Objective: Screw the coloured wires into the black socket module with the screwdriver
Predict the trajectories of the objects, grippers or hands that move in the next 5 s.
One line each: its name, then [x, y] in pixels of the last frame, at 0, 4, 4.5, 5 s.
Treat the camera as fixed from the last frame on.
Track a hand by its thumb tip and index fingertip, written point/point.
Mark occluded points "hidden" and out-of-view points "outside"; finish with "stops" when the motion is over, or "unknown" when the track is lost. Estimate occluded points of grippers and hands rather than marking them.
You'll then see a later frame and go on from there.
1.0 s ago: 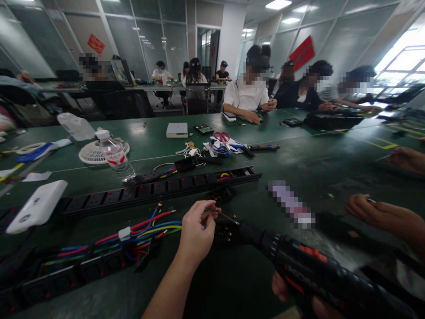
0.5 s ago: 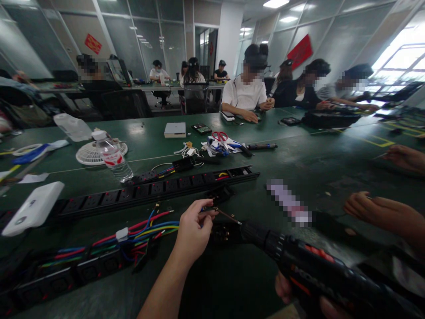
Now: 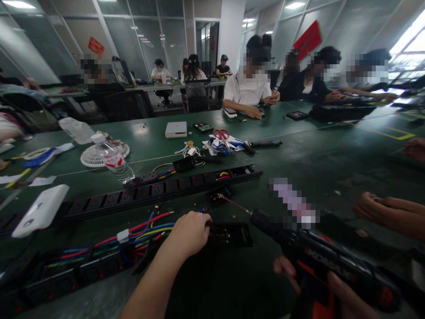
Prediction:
black and orange cordless screwdriver: [319, 259] hidden [274, 308] [264, 291]
left hand: [207, 228]/[213, 227] [224, 252]/[219, 232] [221, 241]/[219, 225] [221, 240]/[221, 226]

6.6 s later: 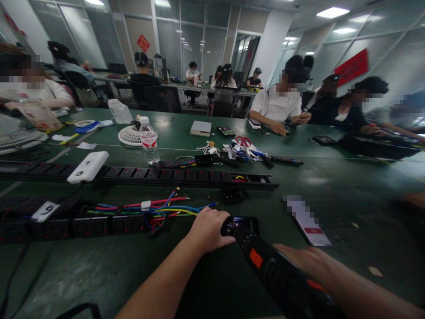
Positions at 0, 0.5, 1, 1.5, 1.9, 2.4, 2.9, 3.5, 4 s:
black and orange cordless screwdriver: [276, 270] [274, 271] [275, 272] [275, 273] [277, 275] [276, 279] [255, 280] [267, 276] [263, 273]
right hand: [274, 277]/[261, 265] [283, 276]/[265, 268] unknown

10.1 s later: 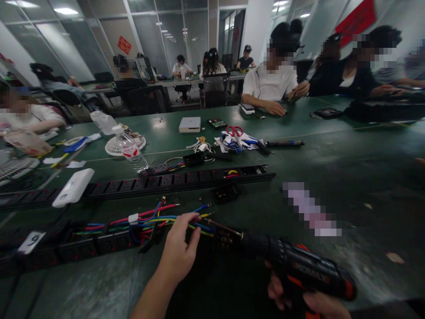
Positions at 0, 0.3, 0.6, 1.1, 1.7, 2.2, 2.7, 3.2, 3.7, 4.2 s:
black and orange cordless screwdriver: [300, 266] [315, 259] [284, 240] [276, 236] [271, 230] [266, 222] [264, 222] [267, 223] [320, 262] [268, 219]
black socket module: [228, 241] [231, 242] [230, 240] [226, 233] [225, 231] [223, 226] [222, 226] [222, 225] [227, 227] [226, 231]
left hand: [199, 229]/[201, 217] [208, 234]/[213, 230] [209, 233]/[212, 235] [206, 228]/[214, 227] [202, 226]/[202, 226] [204, 225]/[207, 223] [205, 227]/[214, 220] [207, 225]/[215, 219] [207, 225]/[213, 216] [196, 223]/[196, 224]
right hand: [309, 298]/[273, 267] [303, 271]/[276, 243] [277, 251]/[260, 229] [269, 249]/[252, 226] [259, 241]/[246, 223] [256, 233]/[243, 216] [255, 233]/[243, 215] [256, 233]/[245, 217] [304, 270]/[286, 243] [259, 230]/[247, 215]

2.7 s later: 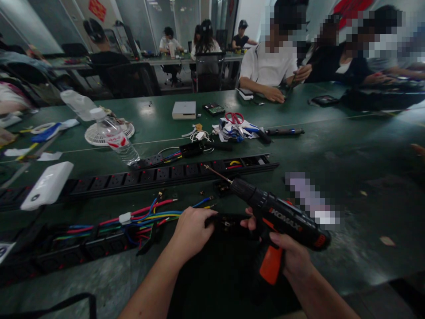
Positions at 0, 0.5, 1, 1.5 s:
black and orange cordless screwdriver: [280, 220] [282, 221] [346, 263] [284, 216]
left hand: [210, 223]/[218, 215] [211, 221]/[219, 213] [211, 221]/[217, 211] [200, 220]/[199, 220]
right hand: [270, 232]/[254, 212] [270, 231]/[256, 214] [328, 272]/[304, 242] [273, 228]/[259, 212]

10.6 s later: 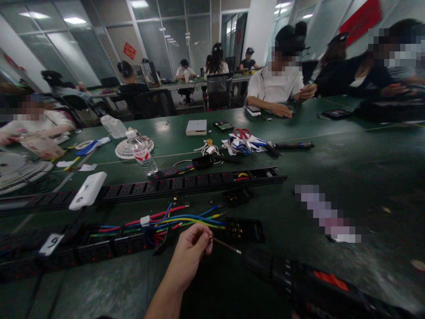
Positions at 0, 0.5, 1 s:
bunch of coloured wires: [178, 221] [178, 221] [169, 220]
left hand: [210, 231]/[211, 236] [215, 226]/[215, 226] [209, 224]/[209, 220]

